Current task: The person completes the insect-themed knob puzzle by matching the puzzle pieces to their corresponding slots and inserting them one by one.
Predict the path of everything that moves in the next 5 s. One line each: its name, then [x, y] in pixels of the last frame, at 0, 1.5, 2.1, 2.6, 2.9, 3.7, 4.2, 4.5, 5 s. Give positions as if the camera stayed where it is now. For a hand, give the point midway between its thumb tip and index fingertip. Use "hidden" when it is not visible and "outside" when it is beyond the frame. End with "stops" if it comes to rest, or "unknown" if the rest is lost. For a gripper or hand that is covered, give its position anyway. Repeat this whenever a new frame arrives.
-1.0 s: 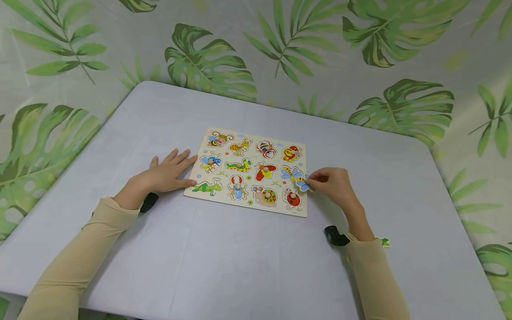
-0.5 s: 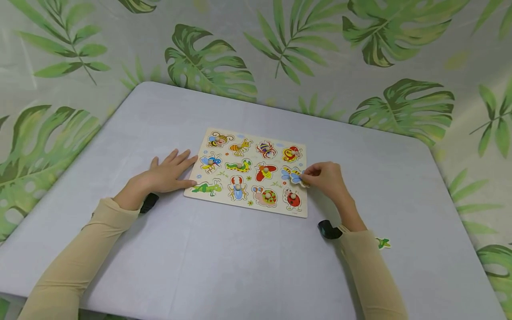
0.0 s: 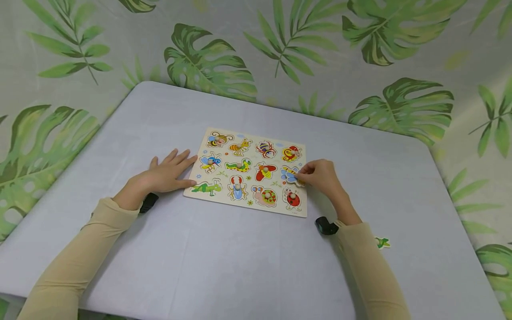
right hand: [301, 177] [295, 174] [304, 175] [322, 184] [333, 189] [362, 209] [371, 220] [377, 228] [375, 237]

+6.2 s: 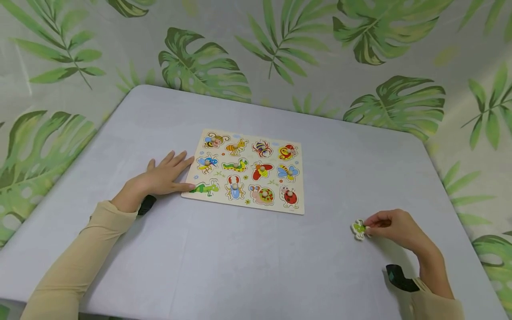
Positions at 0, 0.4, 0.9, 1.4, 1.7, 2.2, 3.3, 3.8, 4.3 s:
green grasshopper puzzle piece: [361, 229] [348, 222] [333, 213] [315, 205] [304, 203] [292, 197] [258, 187] [241, 185] [225, 185]
right hand: [366, 227] [355, 221] [341, 213] [321, 201] [311, 198] [297, 193] [264, 186] [249, 185] [234, 186]

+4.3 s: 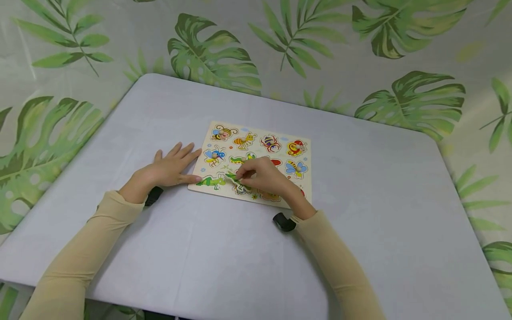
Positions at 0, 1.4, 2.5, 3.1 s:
green grasshopper puzzle piece: [234, 180] [210, 182] [208, 183] hidden
right hand: [242, 181] [219, 179] [213, 180] unknown

